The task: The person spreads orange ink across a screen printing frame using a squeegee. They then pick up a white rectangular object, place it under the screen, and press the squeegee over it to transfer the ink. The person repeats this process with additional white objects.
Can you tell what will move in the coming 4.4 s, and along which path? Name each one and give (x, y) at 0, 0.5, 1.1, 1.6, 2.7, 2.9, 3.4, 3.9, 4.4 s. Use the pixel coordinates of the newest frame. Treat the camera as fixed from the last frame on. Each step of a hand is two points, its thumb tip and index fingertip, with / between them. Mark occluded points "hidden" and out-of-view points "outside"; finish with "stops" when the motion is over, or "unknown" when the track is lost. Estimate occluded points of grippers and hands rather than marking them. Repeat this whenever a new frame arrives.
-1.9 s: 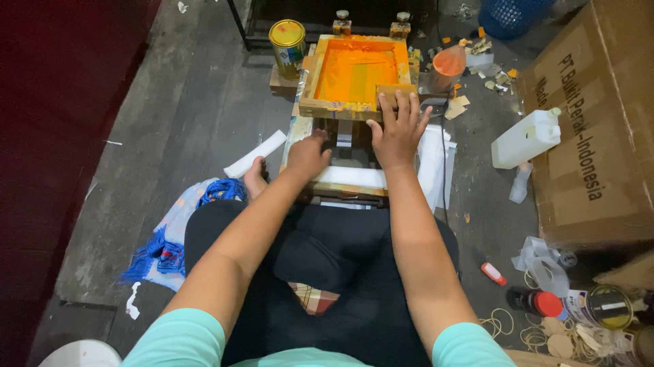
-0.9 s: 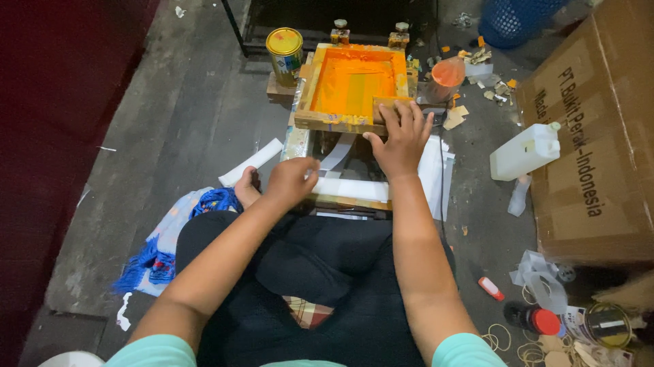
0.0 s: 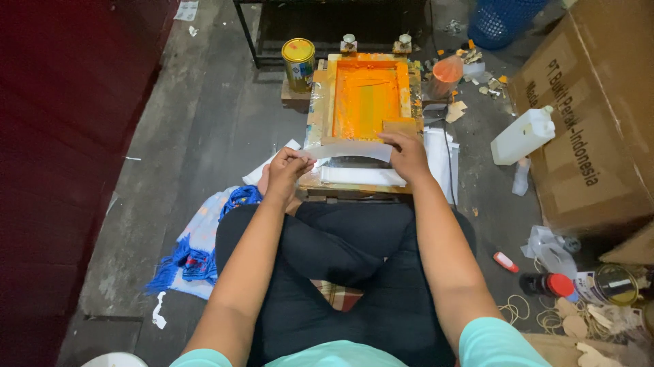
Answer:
translucent white strip: (347, 149) (350, 162) (355, 164) (350, 148) (368, 145) (370, 145) (387, 160) (393, 166) (386, 161)
left hand: (306, 158)/(301, 156) (310, 163)/(305, 160) (315, 167)/(312, 160) (312, 156)/(308, 154) (322, 145)/(318, 144) (323, 145)/(320, 145) (341, 156)/(338, 153) (350, 166)/(346, 161) (343, 160)/(341, 156)
right hand: (392, 149)/(376, 135) (384, 165)/(386, 152) (393, 163)/(394, 151) (392, 141)/(390, 130) (401, 144)/(391, 132) (396, 147)/(390, 135) (363, 150)/(361, 142) (354, 154)/(352, 148) (356, 153)/(354, 147)

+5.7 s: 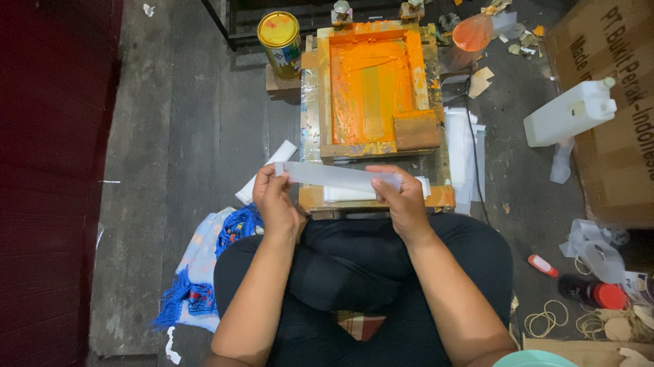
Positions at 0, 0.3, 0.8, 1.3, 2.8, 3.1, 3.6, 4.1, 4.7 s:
translucent white strip: (338, 176) (330, 175) (330, 171) (327, 174) (334, 173) (345, 169) (350, 165) (353, 159) (357, 163)
left hand: (286, 176)/(282, 168) (277, 175)/(271, 168) (276, 169)/(279, 150) (326, 181)/(335, 157) (336, 170)/(335, 157) (322, 168)/(318, 153) (301, 165)/(294, 154) (296, 166)/(294, 164) (303, 169)/(297, 155)
right hand: (374, 180)/(371, 170) (373, 181)/(370, 169) (384, 175)/(377, 164) (381, 176)/(375, 164) (385, 170)/(384, 158) (398, 166)/(398, 155) (402, 164)/(403, 153) (406, 166)/(402, 162) (408, 167)/(422, 145)

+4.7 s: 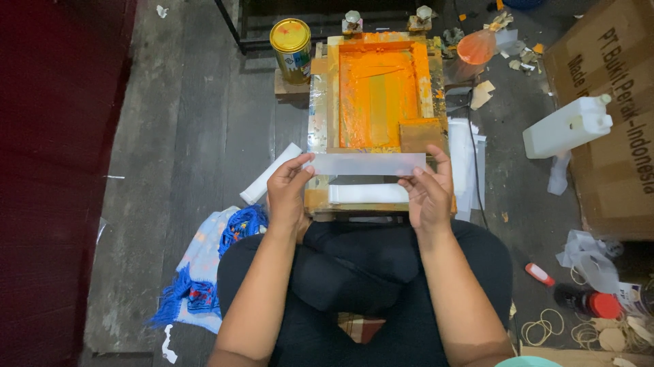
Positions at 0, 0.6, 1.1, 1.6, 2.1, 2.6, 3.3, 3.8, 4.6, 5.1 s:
translucent white strip: (366, 164) (399, 184) (401, 182) (382, 180) (349, 172) (339, 171) (321, 184) (324, 182) (350, 183) (312, 192)
left hand: (313, 168)/(307, 154) (355, 192)/(354, 175) (353, 185)/(349, 177) (334, 174)/(325, 170) (304, 164)/(289, 164) (306, 166)/(309, 148) (357, 189)/(357, 175) (339, 183)/(339, 173) (315, 185)/(310, 172) (272, 197)/(272, 184)
right hand: (415, 169)/(429, 149) (371, 187)/(368, 170) (373, 185)/(369, 171) (387, 178)/(384, 164) (398, 174)/(394, 162) (397, 173)/(391, 162) (359, 192)/(361, 177) (376, 181)/(375, 174) (403, 182)/(400, 176) (357, 193)/(358, 185)

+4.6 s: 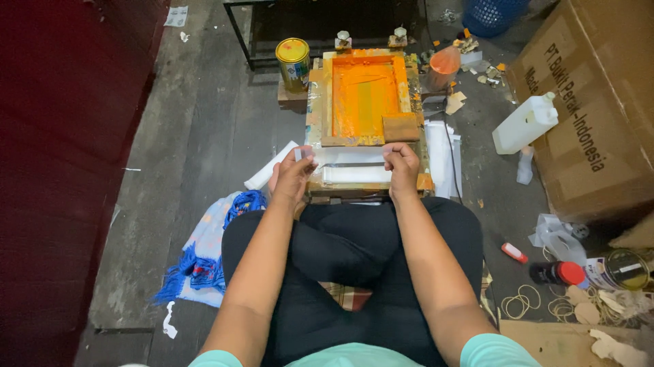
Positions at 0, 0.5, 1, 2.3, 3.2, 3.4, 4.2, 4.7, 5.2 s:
translucent white strip: (343, 155) (310, 162) (272, 157) (261, 163) (268, 167) (267, 166) (263, 158) stops
left hand: (313, 157)/(310, 147) (277, 168)/(278, 157) (243, 167)/(246, 165) (242, 180)/(243, 178) (252, 184)/(249, 181) (251, 184)/(247, 181) (252, 182)/(245, 174) stops
right hand: (387, 153)/(384, 148) (348, 161)/(349, 154) (306, 149)/(302, 141) (281, 144)/(282, 142) (287, 152)/(279, 146) (285, 151)/(279, 145) (282, 154)/(272, 130) stops

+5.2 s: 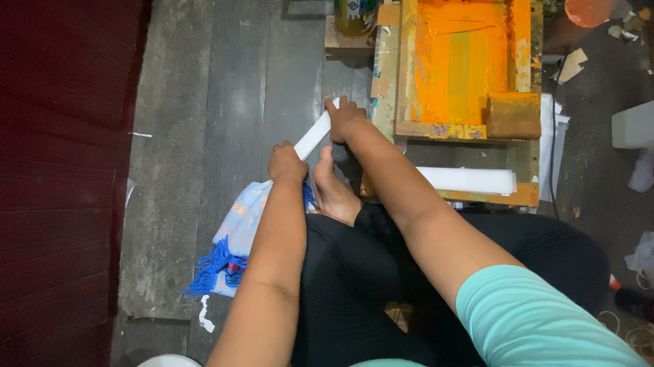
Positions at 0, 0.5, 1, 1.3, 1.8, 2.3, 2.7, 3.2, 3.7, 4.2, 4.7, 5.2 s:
left hand: (298, 164)/(289, 153) (300, 165)/(289, 153) (296, 161)/(289, 150) (296, 159)/(288, 148) (298, 160)/(288, 148) (297, 159)/(287, 148) (299, 161)/(289, 153) (304, 148)/(281, 128) (373, 146)/(341, 105) (457, 200)/(462, 156) (458, 198)/(458, 156) (443, 198)/(445, 166)
right hand: (338, 133)/(327, 101) (338, 133)/(328, 103) (335, 133)/(326, 100) (337, 133)/(325, 97) (338, 134)/(328, 96) (336, 133)/(328, 97) (339, 138)/(328, 98) (331, 125)/(318, 87) (407, 135)/(403, 88) (539, 155)/(563, 113) (509, 190)/(506, 151) (492, 199)/(486, 165)

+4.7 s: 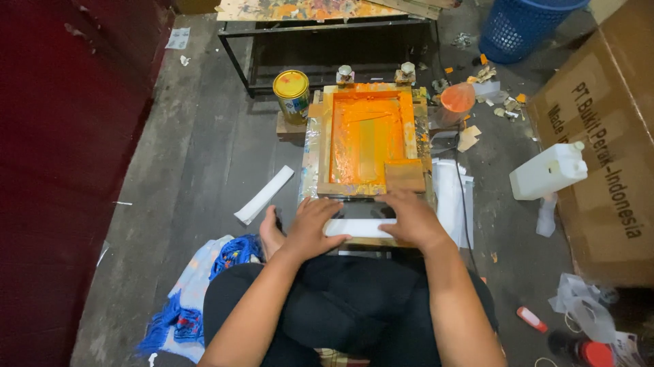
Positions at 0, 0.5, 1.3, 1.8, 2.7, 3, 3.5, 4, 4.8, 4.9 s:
translucent white strip: (365, 227) (360, 227) (361, 227) (360, 228) (360, 227) (361, 228) (361, 227) (362, 216) (362, 199) (361, 195)
left hand: (348, 238)/(344, 205) (344, 241)/(345, 215) (343, 236)/(344, 218) (342, 237)/(343, 219) (341, 236)/(343, 218) (341, 235)/(342, 218) (341, 237)/(342, 217) (342, 226)/(335, 195) (311, 197)/(312, 191) (316, 199)/(314, 190)
right hand: (381, 229)/(378, 200) (383, 240)/(378, 213) (384, 239)/(378, 220) (385, 240)/(380, 221) (385, 239)/(381, 221) (384, 240)/(381, 221) (384, 241)/(383, 223) (382, 228)/(388, 210) (388, 204)/(393, 179) (388, 201)/(394, 178)

